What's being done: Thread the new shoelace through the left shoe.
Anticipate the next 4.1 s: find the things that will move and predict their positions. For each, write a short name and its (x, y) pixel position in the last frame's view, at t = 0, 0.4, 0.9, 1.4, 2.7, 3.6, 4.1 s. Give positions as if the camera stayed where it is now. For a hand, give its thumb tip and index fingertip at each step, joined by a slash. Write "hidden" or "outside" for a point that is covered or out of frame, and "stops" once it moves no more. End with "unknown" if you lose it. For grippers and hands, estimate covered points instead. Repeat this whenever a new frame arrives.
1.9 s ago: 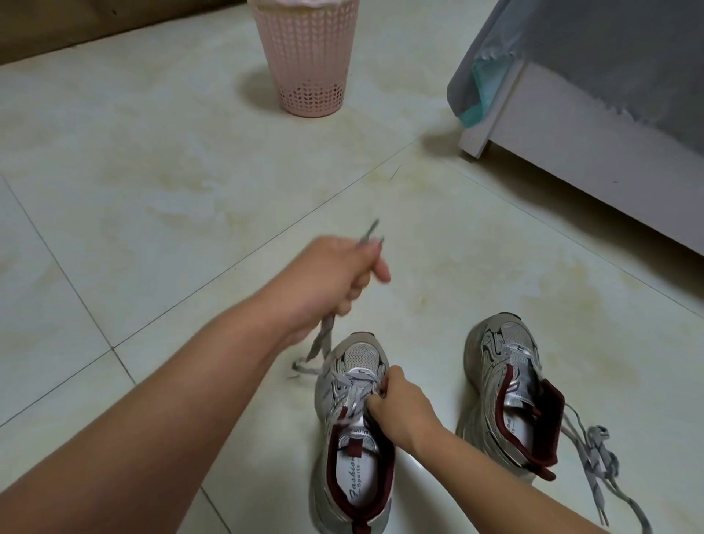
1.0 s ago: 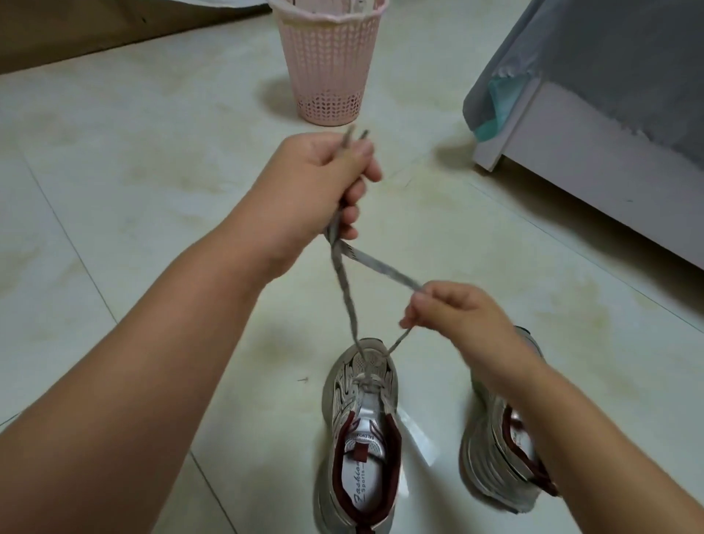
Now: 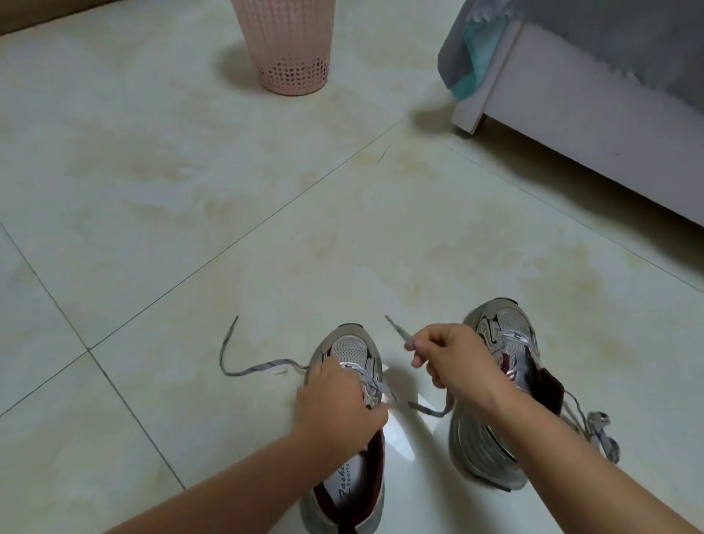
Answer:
grey shoelace: (372, 380) (361, 374) (357, 370) (361, 371) (366, 371) (370, 382) (350, 393)
left hand: (385, 399)/(358, 400) (359, 406)/(362, 401) (360, 403)/(367, 377) (366, 390)/(372, 384) (354, 375)/(358, 391) (342, 383)/(340, 387) (340, 307)/(338, 320)
right hand: (413, 339)/(405, 354) (410, 329)/(405, 335) (378, 384)/(383, 394) (381, 384)/(376, 384) (371, 375)/(372, 368) (385, 413)/(385, 410) (392, 424)/(382, 415)

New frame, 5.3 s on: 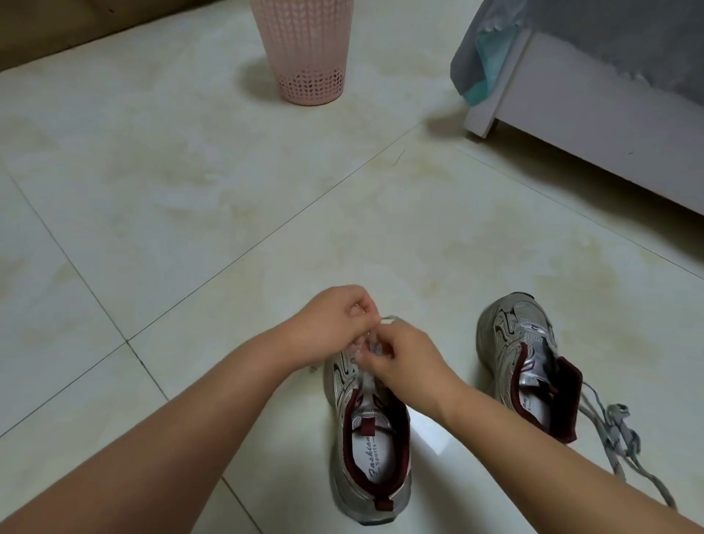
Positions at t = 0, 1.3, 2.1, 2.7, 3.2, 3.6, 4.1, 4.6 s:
grey shoelace: (367, 344) (349, 340) (346, 343) (350, 343) (353, 350) (380, 350) (417, 358) (408, 334)
left hand: (377, 317)/(376, 322) (334, 361)/(338, 358) (351, 372)/(348, 369) (364, 392)/(363, 361) (350, 375)/(338, 374) (340, 376)/(336, 377) (400, 371)/(397, 370) (392, 354)/(383, 349)
right hand: (355, 352)/(360, 354) (377, 340)/(373, 322) (364, 368)/(363, 379) (366, 358)/(362, 357) (381, 306)/(379, 315) (528, 211)/(534, 212) (488, 235)/(477, 235) (497, 243)/(478, 231)

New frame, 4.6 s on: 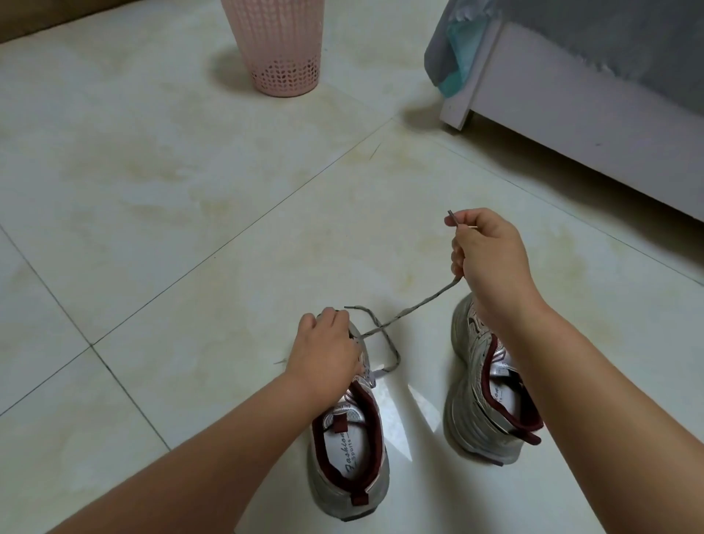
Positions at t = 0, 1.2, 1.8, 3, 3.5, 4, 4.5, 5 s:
grey shoelace: (378, 330) (334, 364) (352, 350) (358, 351) (340, 360) (327, 361) (320, 367) (333, 364)
left hand: (365, 350)/(357, 345) (264, 355)/(247, 347) (356, 381)/(354, 387) (342, 374)/(343, 380) (328, 312)/(326, 322) (336, 336)/(337, 345) (365, 324)/(365, 329) (312, 375)/(303, 386)
right hand: (465, 236)/(445, 224) (374, 361)/(363, 358) (377, 363)/(368, 368) (345, 401)/(374, 382) (361, 397)/(375, 397) (374, 404)/(373, 400) (330, 347)/(329, 330) (394, 338)/(399, 357)

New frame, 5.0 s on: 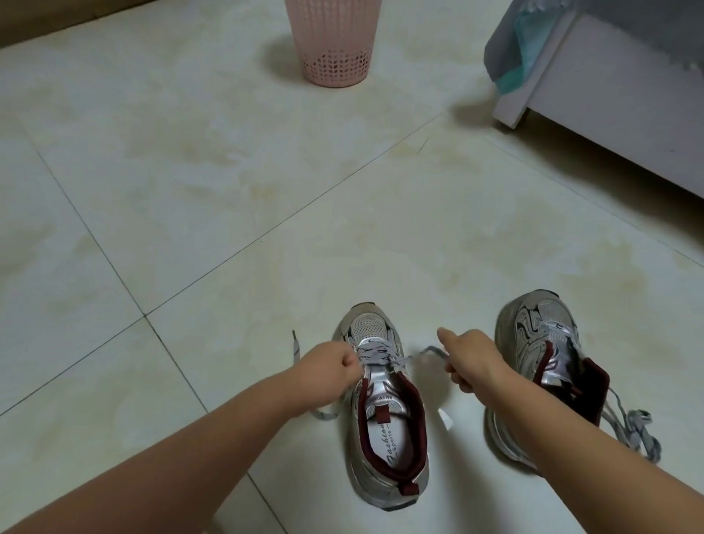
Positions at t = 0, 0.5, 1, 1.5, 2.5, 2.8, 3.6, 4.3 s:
grey shoelace: (378, 355) (385, 349) (382, 343) (384, 340) (373, 343) (364, 344) (389, 345) (426, 348)
left hand: (358, 363)/(351, 374) (357, 319)/(352, 329) (362, 317)/(350, 332) (352, 320)/(357, 339) (361, 355)/(365, 360) (368, 362)/(359, 354) (364, 369)/(357, 361) (413, 366)/(400, 367)
right hand: (441, 335)/(445, 355) (416, 316)/(409, 337) (386, 309)/(387, 330) (390, 319)/(407, 273) (370, 358)/(363, 363) (368, 359)/(367, 367) (459, 267)/(459, 275) (503, 227)/(505, 223)

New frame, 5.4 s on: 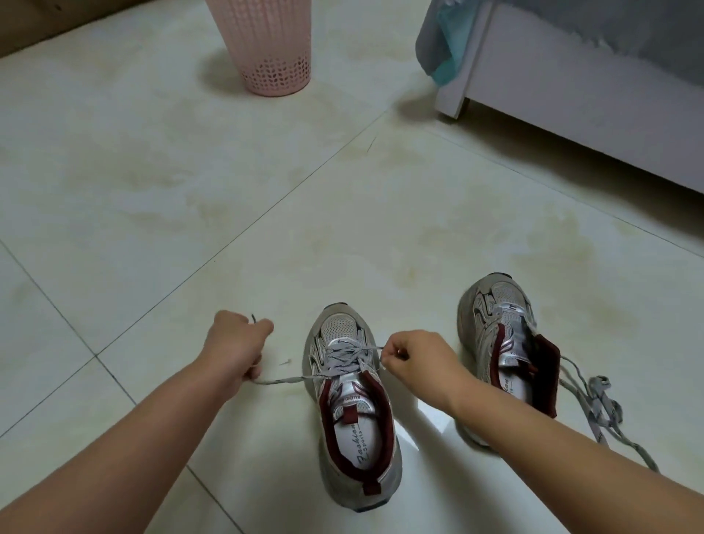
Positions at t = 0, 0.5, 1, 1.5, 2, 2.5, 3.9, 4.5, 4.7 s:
grey shoelace: (347, 358) (358, 352) (357, 348) (361, 345) (363, 352) (369, 354) (365, 356) (361, 357) (338, 371)
left hand: (267, 321)/(258, 323) (374, 375)/(351, 391) (364, 383)/(368, 375) (351, 373)/(361, 380) (345, 367)/(347, 376) (360, 366)/(355, 368) (344, 360)/(340, 365) (341, 359)/(341, 359) (315, 346)/(319, 361)
right hand: (386, 354)/(379, 363) (377, 366)/(371, 374) (372, 363)/(374, 371) (370, 354)/(367, 345) (364, 394)/(387, 398) (371, 391)/(391, 399) (388, 398)/(390, 403) (385, 395)/(390, 405) (382, 395)/(390, 406)

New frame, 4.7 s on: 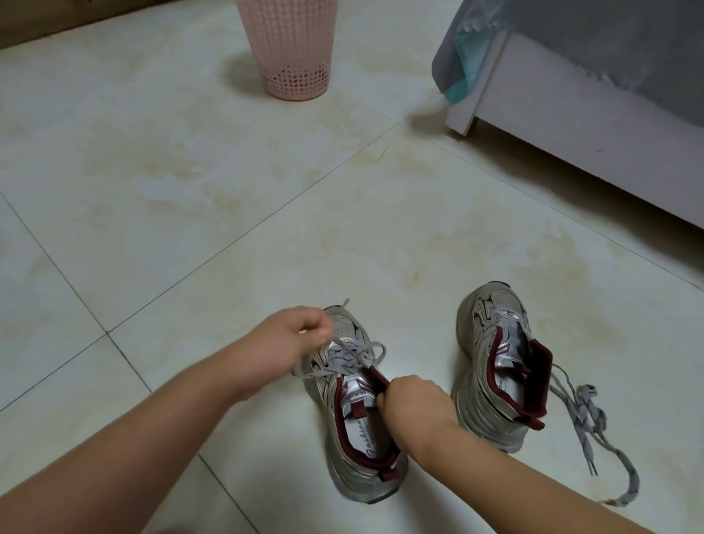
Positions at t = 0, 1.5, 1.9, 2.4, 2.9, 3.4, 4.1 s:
grey sneaker with red lining: (356, 403) (344, 401) (346, 401) (349, 399) (353, 402) (336, 404) (345, 402)
left hand: (330, 331)/(334, 344) (317, 394)/(317, 396) (329, 357)/(330, 360) (333, 358)/(326, 362) (339, 377)/(331, 373) (320, 381)/(298, 360) (321, 384)/(311, 383)
right hand: (385, 386)/(391, 398) (339, 370)/(344, 377) (342, 384)/(347, 392) (355, 378)/(353, 393) (345, 369)/(339, 378) (362, 324)/(357, 330) (411, 248)/(416, 262)

